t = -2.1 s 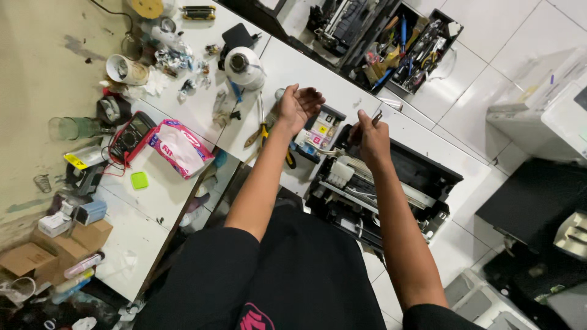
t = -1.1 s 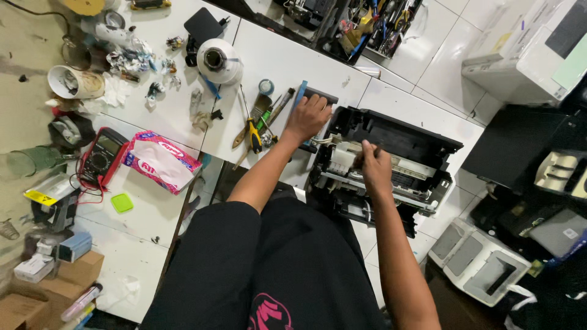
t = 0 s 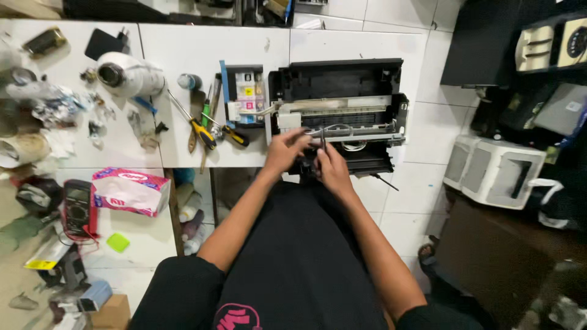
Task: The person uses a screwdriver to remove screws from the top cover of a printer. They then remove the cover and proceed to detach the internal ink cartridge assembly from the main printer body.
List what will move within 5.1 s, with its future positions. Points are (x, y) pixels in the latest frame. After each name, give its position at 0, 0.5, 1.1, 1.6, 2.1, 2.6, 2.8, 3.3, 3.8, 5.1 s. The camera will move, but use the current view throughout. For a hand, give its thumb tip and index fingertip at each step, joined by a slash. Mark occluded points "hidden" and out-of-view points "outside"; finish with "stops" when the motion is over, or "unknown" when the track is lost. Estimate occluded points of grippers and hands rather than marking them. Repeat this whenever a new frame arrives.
curved metal tweezers: (323, 140) (426, 139) (361, 155) (362, 145) (363, 134) (368, 130) (373, 128) (326, 126) (256, 134) (219, 117)
left hand: (311, 137)/(307, 129) (357, 145)/(360, 136) (272, 132)/(268, 122) (259, 102)/(224, 84) (259, 96)/(217, 72) (261, 103)/(232, 72) (264, 105)/(234, 76) (295, 133)/(289, 122) (239, 146)/(235, 145) (238, 148)/(234, 145)
right hand: (319, 150)/(312, 147) (423, 148)/(417, 146) (365, 129)/(361, 138) (355, 129)/(349, 140) (349, 125)/(352, 142) (353, 127)/(356, 136) (356, 125)/(357, 136) (321, 136)/(318, 129) (256, 145)/(260, 137) (317, 136)/(319, 135)

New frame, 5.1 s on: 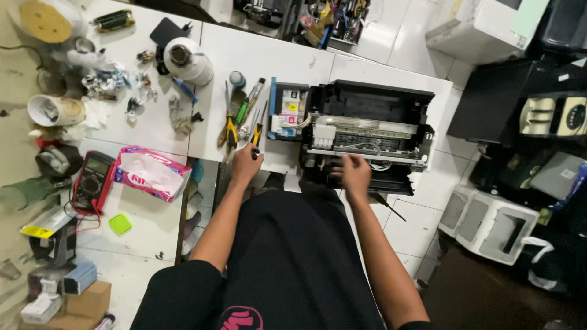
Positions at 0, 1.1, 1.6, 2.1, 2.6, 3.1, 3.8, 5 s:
open black printer chassis: (369, 136) (378, 144) (383, 147) (382, 156) (375, 146) (375, 145) (371, 146) (391, 145)
ink tank unit with blue edge: (289, 109) (289, 109) (289, 109) (289, 109) (289, 109) (285, 114) (287, 109) (308, 151)
left hand: (263, 156)/(259, 152) (363, 95)/(374, 90) (351, 102)/(368, 84) (369, 144)/(372, 130) (362, 96)/(372, 80) (339, 122)/(297, 102) (288, 125)/(267, 112) (309, 148)/(287, 127)
right hand: (344, 155)/(345, 155) (376, 155)/(379, 164) (377, 154)/(380, 158) (377, 165)/(376, 153) (364, 157)/(366, 152) (366, 156)/(368, 154) (367, 160)/(365, 155) (407, 137)/(414, 144)

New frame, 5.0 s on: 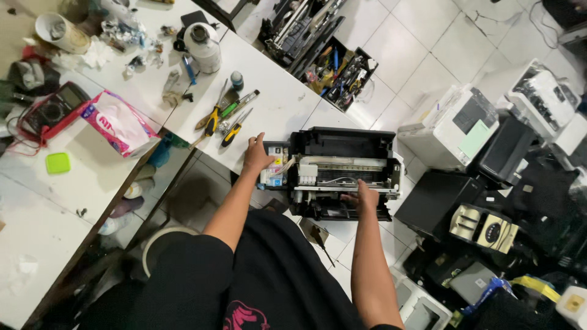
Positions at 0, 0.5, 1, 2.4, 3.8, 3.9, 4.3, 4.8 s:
open black printer chassis: (343, 174) (341, 180) (338, 162) (319, 141) (328, 137) (326, 142) (324, 148) (325, 150)
ink tank unit with blue edge: (273, 166) (275, 170) (271, 184) (310, 212) (356, 202) (360, 202) (365, 197) (369, 197)
left hand: (275, 159)/(263, 134) (270, 158)/(267, 143) (259, 175)/(253, 165) (307, 226)/(292, 226) (345, 141)/(350, 135) (341, 146)/(347, 139) (339, 149)/(341, 143) (338, 150)/(339, 141)
right hand: (358, 179)/(364, 190) (349, 193)/(359, 200) (356, 168)/(365, 171) (345, 200)/(361, 196) (359, 201)/(367, 207) (362, 202)/(372, 206) (370, 196)/(379, 195) (365, 199)/(378, 199)

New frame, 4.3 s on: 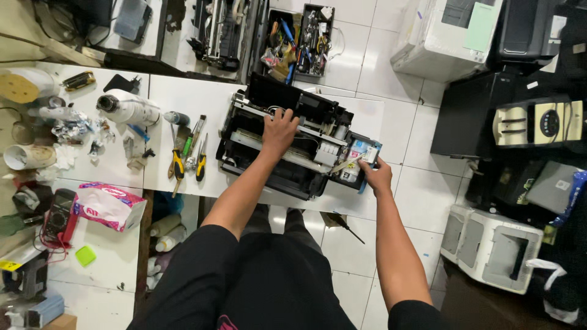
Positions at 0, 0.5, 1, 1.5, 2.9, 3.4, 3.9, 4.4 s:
open black printer chassis: (285, 136) (285, 138) (284, 137) (283, 141) (282, 140) (288, 151) stops
left hand: (296, 130)/(293, 124) (297, 132)/(291, 123) (296, 131)/(291, 122) (295, 134)/(288, 126) (221, 133)/(219, 114) (226, 147)/(228, 128) (222, 140)/(221, 120) (225, 138)/(225, 118)
right hand: (358, 159)/(371, 152) (352, 166)/(371, 157) (355, 163)/(373, 155) (354, 165)/(377, 153) (343, 142)/(345, 133) (385, 153)/(386, 150) (369, 170)/(376, 168) (358, 181)/(375, 176)

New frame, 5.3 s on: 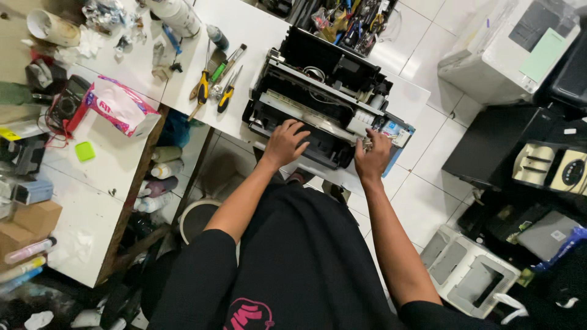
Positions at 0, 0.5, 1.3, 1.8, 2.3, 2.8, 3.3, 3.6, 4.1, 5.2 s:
curved metal tweezers: (227, 79) (227, 79) (227, 79) (227, 79) (227, 79) (227, 79) (227, 79) (227, 79) (227, 79) (235, 89)
left hand: (307, 142)/(309, 133) (305, 155)/(303, 145) (234, 94)/(236, 84) (230, 92)/(230, 89) (225, 81)/(227, 77) (224, 80)/(226, 66) (232, 96)/(230, 83) (230, 96)/(228, 96) (231, 96)/(228, 97) (239, 100)/(229, 100)
right hand: (358, 140)/(366, 129) (340, 114)/(344, 98) (321, 99)/(329, 86) (310, 101)/(320, 89) (309, 102)/(320, 88) (313, 97)/(324, 80) (309, 105)/(322, 84) (309, 106)/(322, 88) (307, 106)/(320, 89) (303, 111)/(315, 93)

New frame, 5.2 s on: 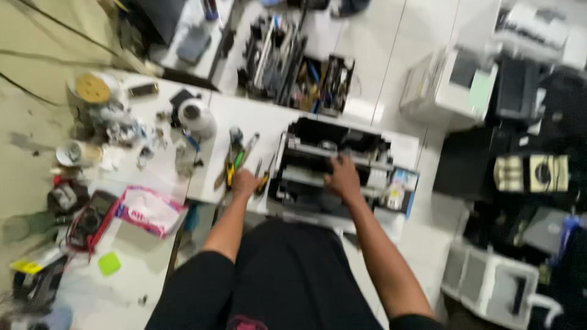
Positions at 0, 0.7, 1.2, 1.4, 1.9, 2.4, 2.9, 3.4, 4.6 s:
curved metal tweezers: (258, 169) (306, 174) (369, 194) (381, 189) (394, 178) (364, 179) (306, 168) (367, 185) (386, 173)
white ink cartridge carriage: (378, 178) (378, 178) (378, 178) (378, 178) (377, 174) (352, 170) (300, 160) stops
left hand: (261, 178)/(251, 179) (308, 188)/(306, 185) (351, 209)/(351, 206) (344, 200)/(343, 197) (317, 198)/(319, 195) (291, 163)/(283, 150) (297, 169)/(287, 154) (313, 166)/(289, 141) (311, 167)/(286, 143)
right hand: (326, 176)/(332, 158) (318, 182)/(318, 176) (366, 196)/(365, 194) (381, 192)/(379, 190) (385, 182)/(390, 184) (357, 181)/(359, 175) (301, 176)/(305, 164) (369, 193)/(369, 188) (378, 179)/(377, 180)

